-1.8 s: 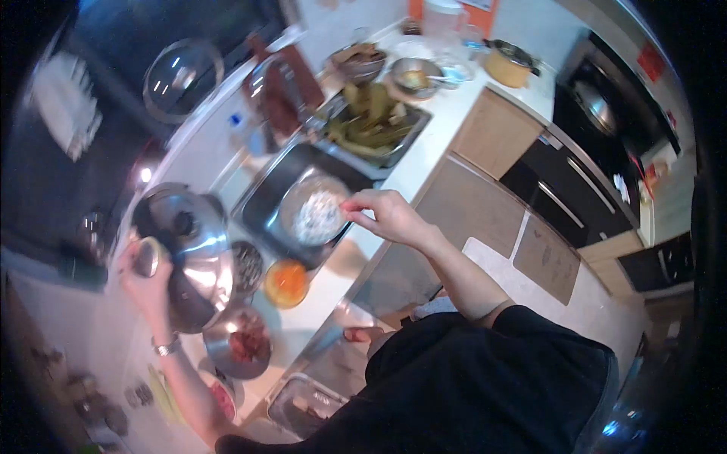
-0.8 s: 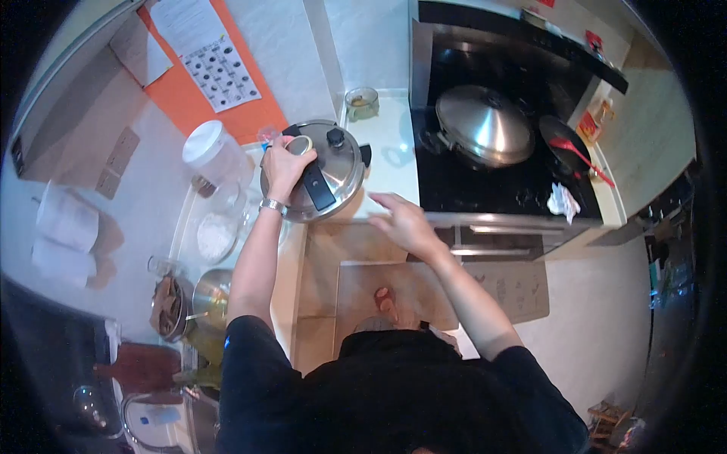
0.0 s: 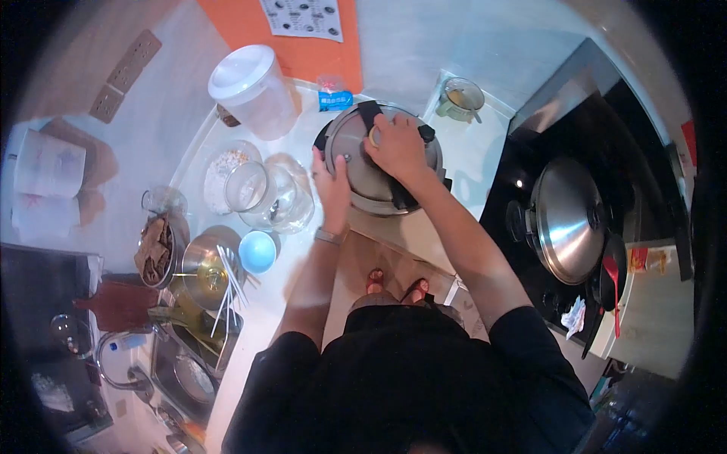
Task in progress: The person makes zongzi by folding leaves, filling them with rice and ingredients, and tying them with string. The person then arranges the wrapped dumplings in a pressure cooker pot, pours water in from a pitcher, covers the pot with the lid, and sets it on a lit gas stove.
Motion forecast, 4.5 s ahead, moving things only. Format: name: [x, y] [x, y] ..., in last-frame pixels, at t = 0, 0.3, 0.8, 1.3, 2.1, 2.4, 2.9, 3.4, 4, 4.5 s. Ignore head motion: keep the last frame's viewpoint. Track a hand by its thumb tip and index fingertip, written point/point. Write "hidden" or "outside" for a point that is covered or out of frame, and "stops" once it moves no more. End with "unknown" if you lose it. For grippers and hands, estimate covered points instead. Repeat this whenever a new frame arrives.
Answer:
large steel wok with domed lid: [566, 220] [566, 220] [566, 220] [566, 220] [566, 220] [566, 220] [563, 222] [588, 239] [621, 269] [622, 265]
left hand: [343, 156]/[320, 147] [340, 177]/[322, 169] [345, 188]/[325, 179] [324, 146]/[316, 140] [430, 156]/[397, 124] [531, 214]/[517, 178] [520, 230]/[520, 225] [559, 246]/[553, 231] [607, 263]/[607, 256] [604, 275]/[603, 260]
right hand: [369, 143]/[380, 126] [371, 147]/[371, 133] [370, 154]/[374, 134] [372, 158]/[370, 137] [477, 204]/[478, 196] [585, 288]/[584, 285] [599, 245]/[587, 238] [620, 257]/[614, 251] [642, 286]/[638, 282] [647, 280]/[640, 274]

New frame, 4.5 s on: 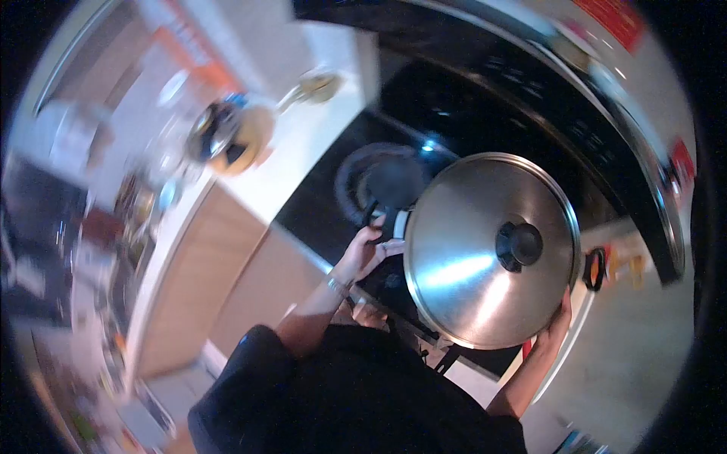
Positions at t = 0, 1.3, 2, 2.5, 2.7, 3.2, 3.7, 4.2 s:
large steel wok with domed lid: [491, 250] [119, 414] outside outside [105, 441] [96, 412] [99, 410] [90, 417]
left hand: [377, 233]/[395, 218] outside/[146, 453] outside outside outside [102, 427]/[102, 423] [103, 425]/[103, 422] [91, 418]/[92, 418]
right hand: [567, 287]/[555, 277] [102, 367]/[107, 369] outside [100, 439]/[104, 441] [94, 421]/[97, 422] [94, 398]/[94, 397] [95, 398]/[97, 396] [83, 406]/[85, 403]

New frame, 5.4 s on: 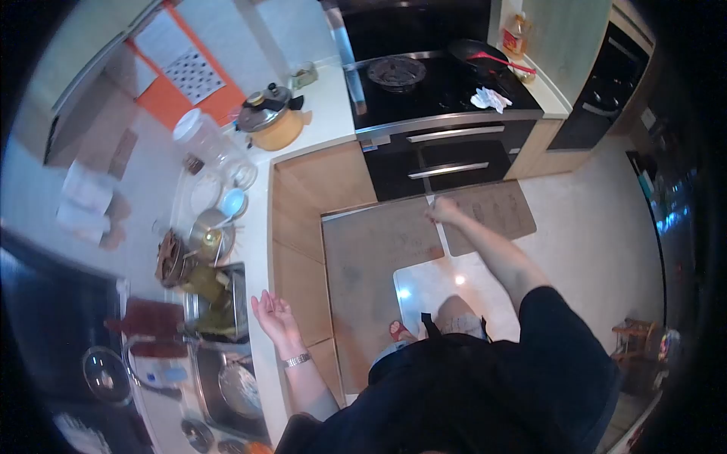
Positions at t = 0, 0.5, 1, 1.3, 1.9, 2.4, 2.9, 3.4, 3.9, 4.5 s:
steel pressure cooker lid: [264, 108] [264, 108] [264, 108] [264, 108] [264, 108] [264, 108] [266, 96] [314, 54] [388, 20] [402, 21]
yellow pressure cooker pot: [275, 126] [275, 126] [275, 126] [275, 126] [275, 126] [275, 126] [273, 118] [316, 85] [388, 50] [395, 58]
left hand: [260, 299]/[253, 295] [264, 223]/[270, 221] [294, 150]/[288, 157] [299, 120]/[290, 130] [296, 129]/[289, 137] [247, 128]/[248, 133] [238, 108]/[248, 109] [273, 83]/[280, 84] [350, 40]/[353, 42] [360, 44]/[363, 46]
right hand: [427, 211]/[430, 213] [439, 89]/[453, 94] [442, 98]/[451, 98] [447, 107]/[453, 103] [451, 106]/[452, 99] [379, 92]/[383, 92] [300, 95]/[303, 101] [353, 54]/[355, 61] [419, 31]/[418, 35] [423, 35]/[423, 42]

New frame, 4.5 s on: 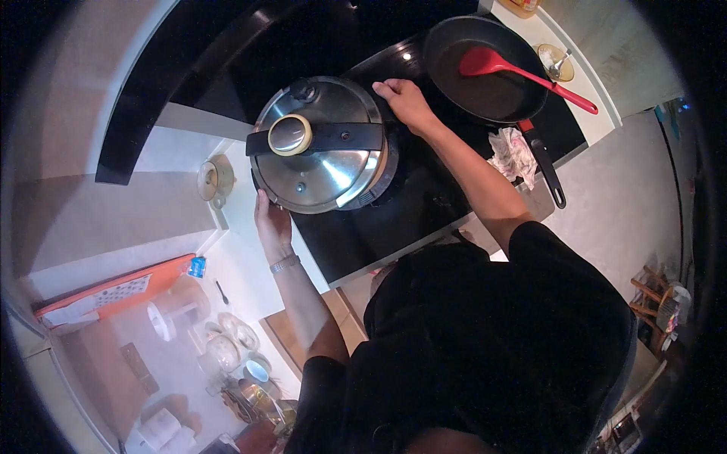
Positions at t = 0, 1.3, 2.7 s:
steel pressure cooker lid: [317, 144] [310, 382] hidden
yellow pressure cooker pot: [335, 155] [322, 185] [322, 185]
left hand: [260, 192]/[268, 181] [384, 433]/[383, 431] outside
right hand: [374, 85]/[378, 92] [362, 384]/[363, 382] outside

